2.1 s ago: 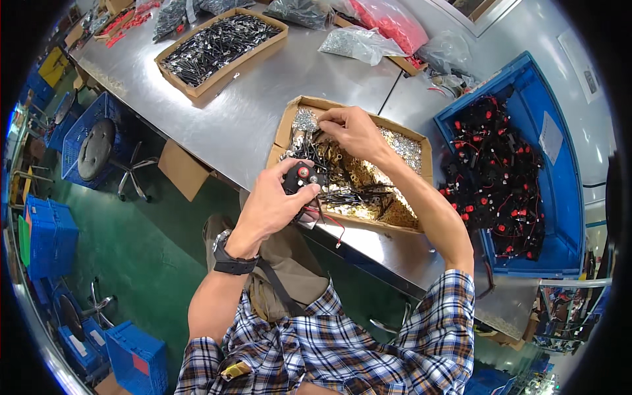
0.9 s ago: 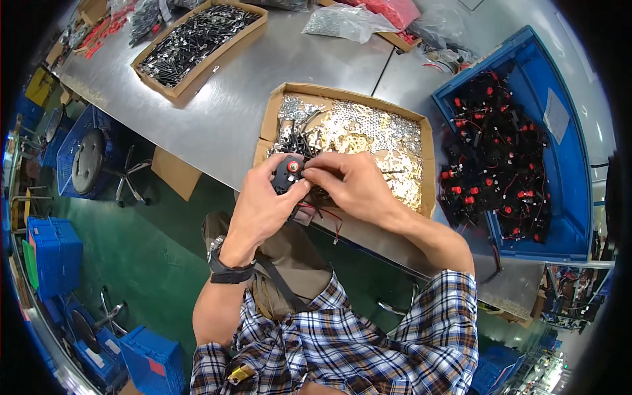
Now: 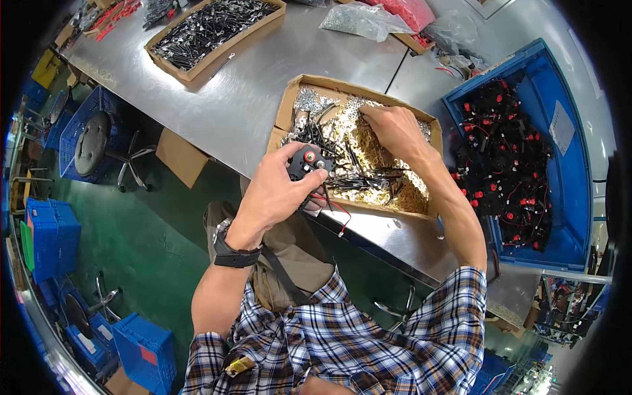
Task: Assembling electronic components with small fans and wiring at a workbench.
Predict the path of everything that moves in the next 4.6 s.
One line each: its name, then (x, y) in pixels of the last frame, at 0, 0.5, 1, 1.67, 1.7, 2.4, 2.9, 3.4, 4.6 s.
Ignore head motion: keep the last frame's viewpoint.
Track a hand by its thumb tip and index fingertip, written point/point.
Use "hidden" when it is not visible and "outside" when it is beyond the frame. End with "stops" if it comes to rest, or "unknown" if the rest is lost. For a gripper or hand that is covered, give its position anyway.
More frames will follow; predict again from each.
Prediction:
black fan assembly with red terminal: (308, 166) (309, 165) (306, 164) (304, 164) (305, 165) (303, 164) (303, 167) (302, 167) (340, 181)
left hand: (322, 172)/(318, 155) (321, 172)/(318, 157) (323, 173)/(319, 157) (322, 171)/(317, 154) (321, 171)/(317, 154) (318, 177)/(319, 157) (316, 175)/(314, 156) (318, 176)/(314, 157) (354, 194)/(356, 172)
right hand: (369, 118)/(368, 113) (367, 115)/(369, 111) (327, 160)/(330, 162) (332, 180)/(326, 161) (332, 180)/(328, 162) (322, 187)/(326, 159) (396, 139)/(391, 124) (397, 132)/(395, 128) (362, 181)/(359, 173)

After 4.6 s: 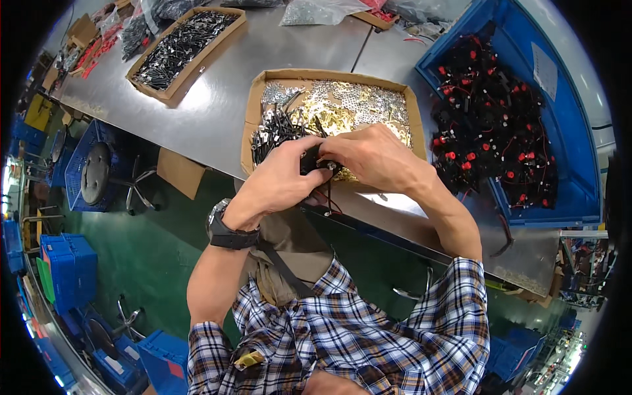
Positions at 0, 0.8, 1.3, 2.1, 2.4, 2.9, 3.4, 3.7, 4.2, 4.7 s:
left hand: (329, 173)/(330, 152) (324, 160)/(331, 148) stops
right hand: (334, 159)/(330, 151) (343, 99)/(339, 97) (329, 94)/(333, 96) (326, 136)/(330, 138) (326, 142)/(328, 145) (327, 151)/(329, 148) (326, 147)/(332, 145) (329, 148)/(336, 151) (329, 150)/(334, 150) (329, 150)/(331, 148)

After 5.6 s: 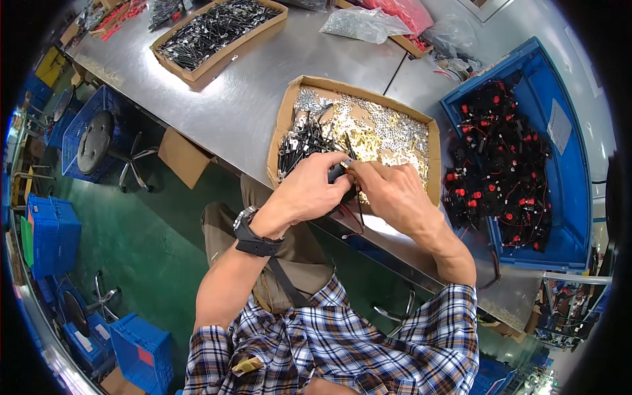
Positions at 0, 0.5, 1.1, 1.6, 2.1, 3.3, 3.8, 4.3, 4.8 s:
black fan assembly with red terminal: (340, 175) (342, 177) (337, 176) (335, 173) (366, 147) (425, 96) (443, 106) (444, 101) (507, 114)
cardboard tray of black wires: (218, 34) (218, 34) (218, 34) (218, 34) (218, 34) (213, 32) (246, 30) (234, 28) (247, 34)
left hand: (349, 177)/(349, 166) (345, 185)/(348, 173) (347, 185)/(347, 169) (338, 182)/(345, 155) (259, 86)/(261, 75) (164, 59)/(165, 66) (187, 46)/(191, 44) (199, 59)/(198, 51) (194, 55)/(202, 50)
right hand: (363, 181)/(358, 168) (361, 183)/(367, 175) (351, 182)/(365, 178) (367, 163)/(366, 150) (388, 130)/(384, 129) (465, 86)/(451, 85) (472, 91)/(460, 92) (481, 90)/(468, 90) (541, 115)/(528, 103)

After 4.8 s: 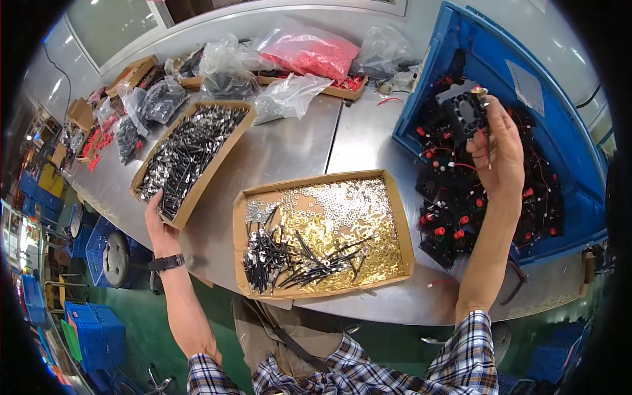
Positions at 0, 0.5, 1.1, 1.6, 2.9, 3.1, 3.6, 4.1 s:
black fan assembly with red terminal: (465, 113) (485, 115) (472, 136) (451, 153) (164, 193) (161, 199) stops
cardboard tray of black wires: (193, 158) (253, 100) (307, 51) (298, 57) (304, 76) stops
black fan assembly with red terminal: hidden hidden (439, 225) (439, 225) (439, 225) (430, 218) (432, 196) (287, 314)
left hand: (160, 191)/(167, 181) (201, 123)/(206, 113) (265, 43)/(266, 43) (256, 50)/(240, 65) (156, 186)/(140, 189) (144, 190)/(135, 195) (282, 273)/(276, 253) (275, 301)/(295, 282)
right hand: (494, 101)/(475, 94) (513, 106)/(494, 95) (499, 106)/(484, 102) (475, 102)/(466, 103) (435, 227)/(443, 203) (422, 221)/(427, 194) (433, 193)/(439, 181) (329, 293)/(314, 275)

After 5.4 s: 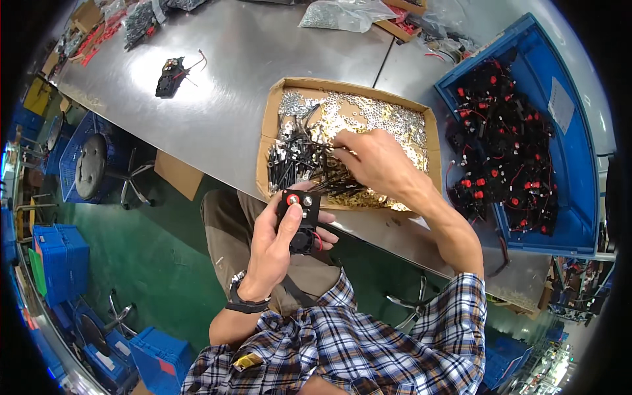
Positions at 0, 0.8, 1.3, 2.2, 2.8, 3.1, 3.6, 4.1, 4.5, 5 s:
black fan assembly with red terminal: (300, 219) (297, 199) (295, 199) (306, 193) (306, 189) stops
short black wire with ring terminal: (336, 149) (333, 189) (327, 207) (333, 209) (336, 206) (329, 207) (332, 209) (336, 207) (334, 205) hidden
left hand: (298, 202)/(307, 184) (313, 193)/(304, 165) (314, 195)/(307, 176) (328, 191)/(322, 180) (328, 189)/(322, 177) stops
right hand: (340, 154)/(344, 150) (355, 199)/(353, 193) (356, 197)/(351, 186) (311, 97)/(312, 95) (328, 183)/(331, 181) (348, 136)/(346, 133) (353, 113)/(348, 108) (333, 171)/(332, 167) (324, 178)/(326, 177) (336, 194)/(325, 177)

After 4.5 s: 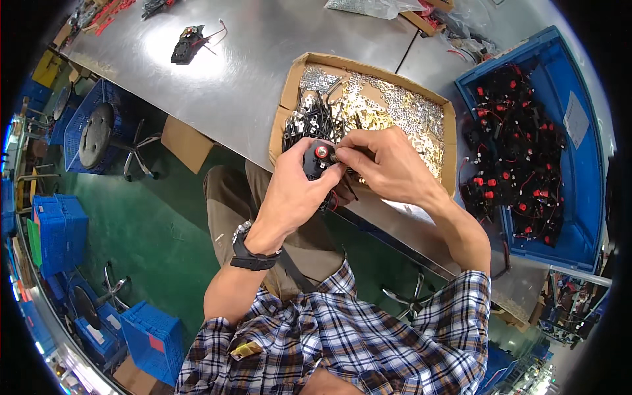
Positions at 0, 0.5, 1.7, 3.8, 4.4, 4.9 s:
black fan assembly with red terminal: (320, 163) (321, 162) (320, 163) (324, 161) (325, 169) (320, 178)
short black wire with ring terminal: (350, 186) hidden (349, 188) (348, 185) (344, 195) (342, 196)
right hand: (343, 156)/(344, 155) (353, 174)/(344, 154) (343, 158)/(348, 157) (393, 110)/(387, 106) (338, 154)/(328, 152) (338, 157)/(327, 150)

